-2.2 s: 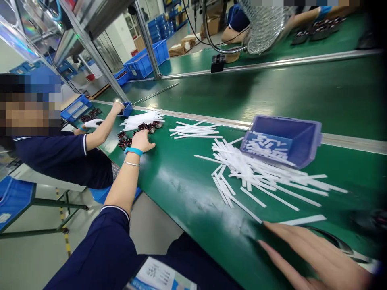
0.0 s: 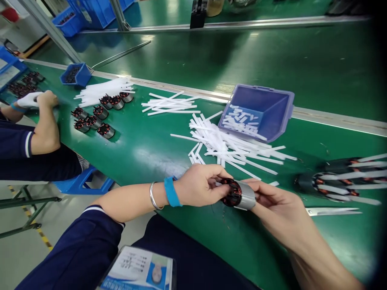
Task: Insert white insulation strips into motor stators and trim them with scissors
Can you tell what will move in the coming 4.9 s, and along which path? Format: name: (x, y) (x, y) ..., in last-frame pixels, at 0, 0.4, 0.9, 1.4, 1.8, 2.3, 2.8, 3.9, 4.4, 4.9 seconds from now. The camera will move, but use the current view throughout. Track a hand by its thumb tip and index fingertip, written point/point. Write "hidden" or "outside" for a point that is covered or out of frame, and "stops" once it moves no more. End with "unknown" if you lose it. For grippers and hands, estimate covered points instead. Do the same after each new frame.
metal motor stator with copper windings: (238, 195) (242, 200) (239, 199) (223, 177) (227, 182) (234, 192) (230, 199) (206, 153) (221, 180) (231, 187)
white insulation strip: hidden hidden hidden hidden (260, 192) (217, 178) hidden hidden hidden hidden
white insulation strip: hidden hidden hidden hidden hidden hidden hidden (224, 167) (250, 189) hidden
left hand: (230, 192)/(234, 186) (223, 197)/(237, 191) (225, 198)/(235, 189) (232, 184)/(236, 170) (230, 187)/(240, 174) (224, 190)/(236, 183) (225, 200)/(229, 191) (219, 161)/(213, 148) (223, 183)/(234, 173) (227, 187)/(235, 175)
right hand: (231, 200)/(238, 193) (240, 199)/(246, 202) (249, 198)/(261, 213) (243, 163)/(241, 165) (263, 195)/(260, 197) (240, 192)/(241, 192) (243, 198)/(251, 209) (231, 168)/(233, 172) (258, 194)/(253, 194) (242, 187)/(244, 185)

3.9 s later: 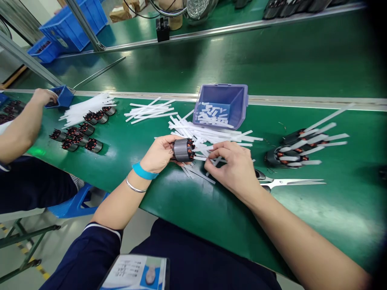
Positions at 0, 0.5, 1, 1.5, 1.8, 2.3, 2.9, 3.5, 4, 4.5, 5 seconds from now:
metal motor stator with copper windings: (183, 150) (201, 171) (211, 175) (216, 181) (213, 186) (193, 157) (200, 162) (213, 175) (214, 186) (183, 154) (187, 156)
white insulation strip: (204, 160) (221, 173) hidden hidden hidden hidden hidden hidden hidden hidden hidden
left hand: (192, 154)/(189, 144) (202, 173)/(211, 163) (207, 177)/(213, 164) (205, 180)/(215, 175) (197, 187)/(210, 181) (189, 155)/(196, 148) (193, 167)/(207, 154) (207, 172)/(206, 172) (208, 183)/(207, 180) (193, 162)/(189, 147) (194, 158)/(191, 132)
right hand: (210, 159)/(212, 163) (227, 176)/(223, 176) (220, 174)/(221, 172) (213, 179)/(218, 179) (215, 182)/(218, 185) (208, 161)/(208, 159) (219, 169)/(216, 168) (208, 175)/(213, 171) (215, 182)/(222, 186) (214, 162)/(214, 161) (216, 168)/(216, 167)

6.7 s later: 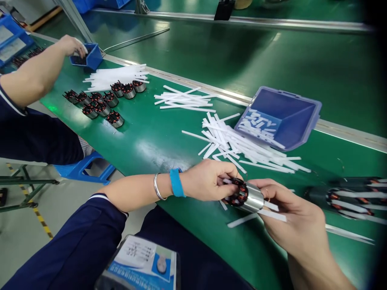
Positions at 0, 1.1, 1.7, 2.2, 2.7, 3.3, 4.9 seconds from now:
metal motor stator with copper windings: (246, 197) (223, 153) (224, 157) (231, 172) (244, 190) (245, 196) outside
white insulation strip: hidden hidden (206, 193) (269, 185) hidden hidden hidden
left hand: (232, 191)/(238, 185) (240, 159)/(221, 145) (244, 166)/(228, 152) (241, 178)/(241, 167) (235, 190)/(252, 179) (233, 190)/(237, 188) (194, 132)/(187, 115)
right hand: (247, 199)/(254, 203) (224, 185)/(221, 192) (214, 195)/(211, 200) (290, 195)/(277, 191) (251, 192)/(252, 192) (245, 195)/(251, 195) unknown

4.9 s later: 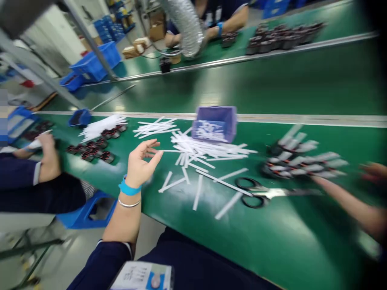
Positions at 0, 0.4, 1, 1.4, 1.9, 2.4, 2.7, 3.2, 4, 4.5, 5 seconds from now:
metal motor stator with copper windings: (107, 157) (104, 159) (154, 154) (180, 151) (210, 176) (212, 185) (210, 187) (209, 194) (198, 175) (209, 182) (210, 184)
white insulation strip: (172, 184) (172, 184) (172, 184) (200, 162) (224, 176) (220, 180) (218, 183) (214, 187) (215, 180) hidden hidden
white insulation strip: hidden hidden hidden hidden hidden hidden hidden hidden (216, 177) (197, 176) hidden
left hand: (161, 151)/(156, 141) (115, 162)/(99, 151) (160, 157)/(156, 153) (176, 147)/(188, 138) (205, 179)/(213, 166) (207, 184)/(212, 178) (204, 188)/(207, 182) (199, 194)/(205, 188) (199, 181)/(208, 170) (206, 184)/(212, 176) (201, 186)/(210, 179)

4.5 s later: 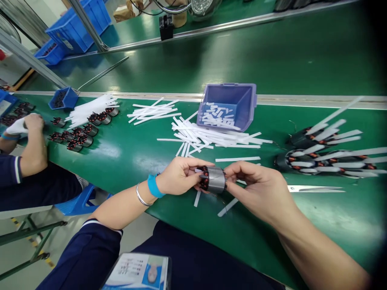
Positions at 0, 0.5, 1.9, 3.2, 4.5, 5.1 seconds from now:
metal motor stator with copper windings: (212, 180) (216, 184) (185, 160) (208, 176) (174, 146) (197, 171)
left hand: (209, 182)/(216, 171) (203, 184)/(214, 175) (194, 167)/(193, 152) (200, 178)/(207, 171) (179, 150)/(166, 112) (201, 171)/(210, 162)
right hand: (223, 178)/(223, 180) (212, 181)/(219, 183) (204, 164)/(205, 166) (213, 173)/(209, 170) (200, 153)/(198, 155) (242, 173)/(247, 174)

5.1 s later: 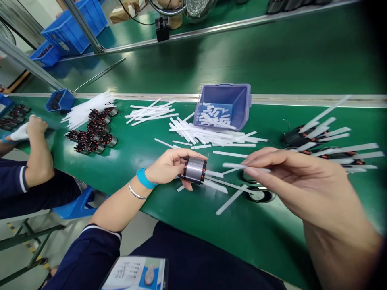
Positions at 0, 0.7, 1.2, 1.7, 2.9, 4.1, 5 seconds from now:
metal motor stator with copper windings: (195, 170) (217, 179) (196, 162) (175, 146) (197, 171) (202, 166) (193, 169)
left hand: (198, 170)/(208, 162) (209, 175)/(215, 172) unknown

